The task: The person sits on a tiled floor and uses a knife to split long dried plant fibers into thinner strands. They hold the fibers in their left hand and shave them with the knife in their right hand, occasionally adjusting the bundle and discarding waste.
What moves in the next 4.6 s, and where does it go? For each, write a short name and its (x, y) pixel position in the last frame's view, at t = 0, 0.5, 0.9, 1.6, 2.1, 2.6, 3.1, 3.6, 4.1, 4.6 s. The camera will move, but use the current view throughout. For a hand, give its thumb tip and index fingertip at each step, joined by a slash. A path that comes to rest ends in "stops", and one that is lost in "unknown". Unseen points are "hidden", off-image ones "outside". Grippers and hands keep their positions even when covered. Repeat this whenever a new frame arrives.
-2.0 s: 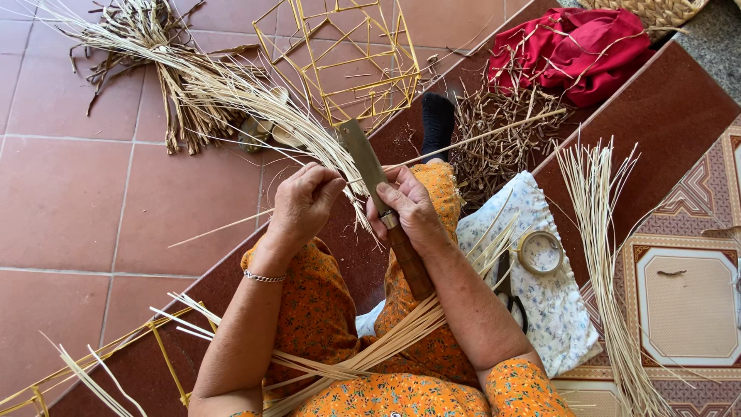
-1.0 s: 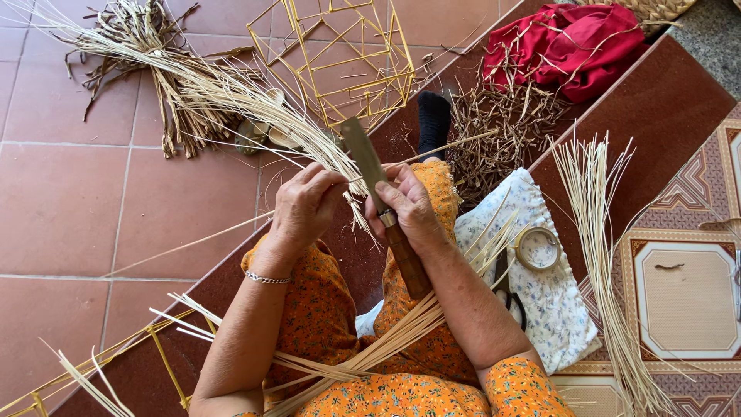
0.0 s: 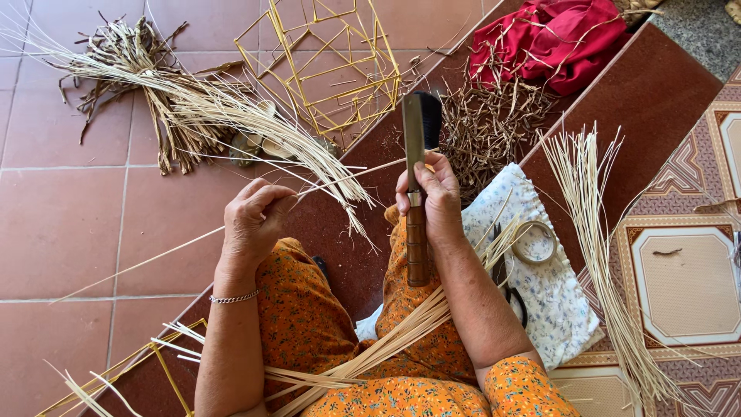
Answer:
wooden-handled knife: (415, 192) (380, 221) (389, 211) (409, 196) (436, 183) (409, 195) (434, 217) (422, 228) (417, 229) (425, 206)
single pale fiber strand: (249, 219) (307, 196) (314, 190) (304, 195) (285, 186) hidden hidden hidden hidden hidden
small bunch of thin fiber strands: (90, 396) (90, 396) (90, 396) (90, 396) (90, 396) (90, 396) (90, 396) (90, 396) outside outside
left hand: (296, 198)/(294, 193) (329, 187)/(328, 182) (327, 191)/(325, 185) (301, 199)/(300, 193) (289, 192)/(287, 188) (278, 171)/(286, 157) unknown
right hand: (421, 164)/(418, 157) (374, 190)/(364, 167) (384, 180)/(379, 170) (413, 166)/(408, 155) (444, 155)/(440, 144) (417, 167)/(413, 157) (438, 191)/(432, 174) (427, 200)/(415, 201) (421, 204)/(408, 193) (429, 177)/(422, 194)

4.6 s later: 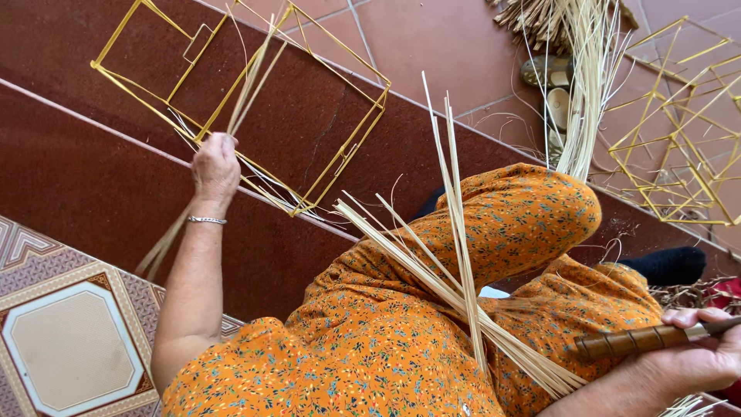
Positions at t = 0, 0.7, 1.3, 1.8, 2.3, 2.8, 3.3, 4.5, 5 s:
wooden-handled knife: (683, 335) (687, 342) outside outside outside outside outside outside outside
single pale fiber strand: hidden hidden hidden (565, 286) outside outside outside outside outside
small bunch of thin fiber strands: (217, 156) (370, 162) stops
bundle of flat fiber strips: (469, 310) (469, 310) (468, 292) (548, 359) stops
left hand: (227, 131)/(232, 140) (239, 140)/(222, 120) (451, 251)/(468, 249) (535, 229)/(546, 224) (669, 207)/(669, 204) (687, 236)/(670, 238) (706, 241)/(699, 240) (705, 242)/(690, 245) (686, 232)/(673, 233)
right hand: (737, 335)/(705, 330) outside/(732, 335) outside outside outside outside outside outside outside

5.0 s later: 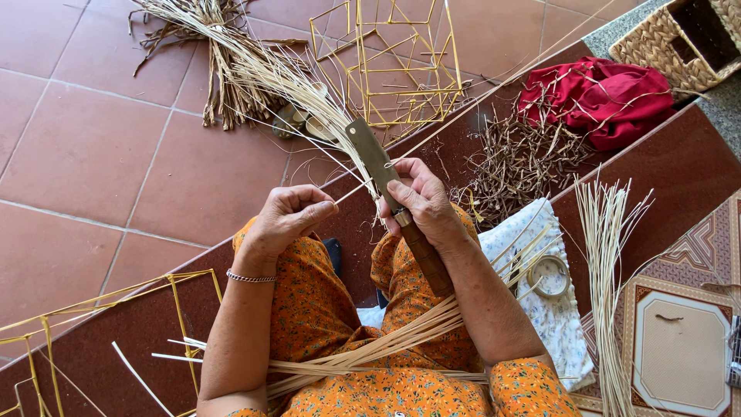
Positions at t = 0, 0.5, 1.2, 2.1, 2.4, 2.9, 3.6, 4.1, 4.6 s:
wooden-handled knife: (399, 211) (398, 201) (404, 196) (408, 195) (399, 199) (407, 199) (395, 203) (406, 198) (392, 208)
single pale fiber strand: (469, 107) (450, 130) (455, 132) (427, 145) (401, 148) (384, 159) (365, 170) (335, 178) (336, 190)
left hand: (329, 206)/(333, 208) (335, 178)/(327, 166) (307, 178)/(308, 186) (327, 175)/(316, 185) (336, 171)/(331, 173) (341, 179)/(337, 177) (342, 179)/(339, 172) (338, 178)/(336, 175) (351, 182)/(349, 176)
right hand: (392, 182)/(390, 173) (393, 170)/(393, 161) (403, 164)/(404, 155) (408, 164)/(410, 155) (398, 168)/(398, 159) (406, 167)/(406, 158) (394, 171)/(394, 162) (407, 165)/(408, 158) (391, 177)/(391, 168)

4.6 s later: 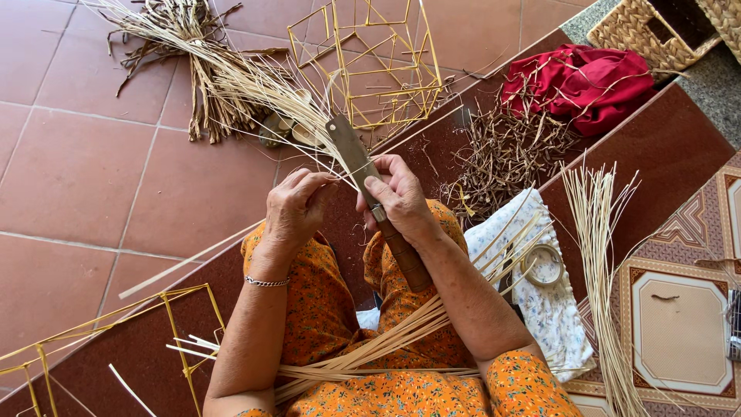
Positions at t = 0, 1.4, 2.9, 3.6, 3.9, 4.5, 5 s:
wooden-handled knife: (376, 207) (405, 189) (402, 185) (376, 210) (381, 207) (386, 199) (371, 207)
single pale fiber strand: (318, 195) (240, 185) (317, 154) (393, 140) (413, 136) (410, 134) (360, 155)
left hand: (333, 185)/(330, 179) (298, 167)/(294, 162) (237, 152)/(237, 143) (327, 174)/(325, 168) (319, 178)/(317, 177) (293, 182)/(295, 188) (326, 176)/(323, 173)
right hand: (372, 176)/(372, 167) (400, 154)/(387, 135) (400, 153)/(392, 131) (364, 180)/(357, 160) (371, 177)/(366, 160) (383, 166)/(381, 154) (363, 176)/(361, 162)

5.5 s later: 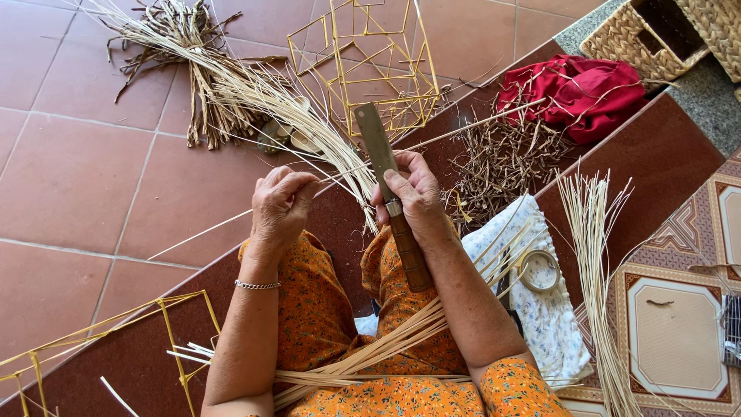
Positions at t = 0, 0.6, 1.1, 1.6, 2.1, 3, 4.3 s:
wooden-handled knife: (391, 202) (398, 197) (387, 209) (396, 202) (396, 203) (421, 182) (393, 203)
single pale fiber strand: (347, 173) (308, 186) (305, 198) (291, 205) (276, 207) (221, 221) (349, 174)
left hand: (320, 183)/(317, 182) (313, 184)/(311, 178) (332, 184)/(330, 182) (324, 187)/(321, 185) (318, 189)/(317, 187) (262, 192)/(262, 192) (322, 185)/(319, 186)
right hand: (388, 171)/(388, 162) (396, 167)/(397, 159) (382, 178)/(381, 169) (395, 171)/(395, 164) (393, 172)/(393, 167) (423, 150)/(418, 144) (385, 171)/(380, 167)

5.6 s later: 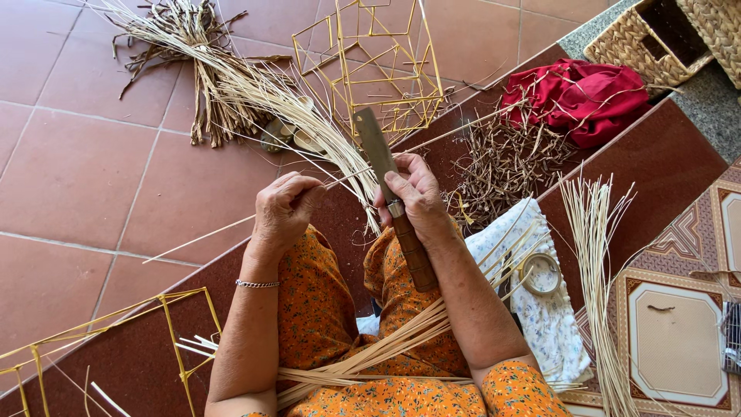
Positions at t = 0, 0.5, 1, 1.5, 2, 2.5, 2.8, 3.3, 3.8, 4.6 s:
single pale fiber strand: (330, 184) (313, 196) (314, 195) (315, 193) (297, 194) (299, 211) (285, 212) (287, 216) (273, 220) (266, 224)
left hand: (322, 188)/(321, 185) (329, 186)/(329, 183) (328, 185)/(326, 183) (329, 186)/(328, 184) (333, 179)/(330, 173) (340, 174)/(336, 176) (308, 164)/(315, 166) (344, 183)/(342, 178) stops
right hand: (391, 173)/(390, 165) (375, 183)/(373, 173) (381, 177)/(378, 169) (381, 176)/(379, 169) (397, 168)/(390, 154) (377, 180)/(372, 166) (380, 177)/(376, 161) (379, 180)/(377, 168) (381, 176)/(380, 165) (384, 175)/(382, 170)

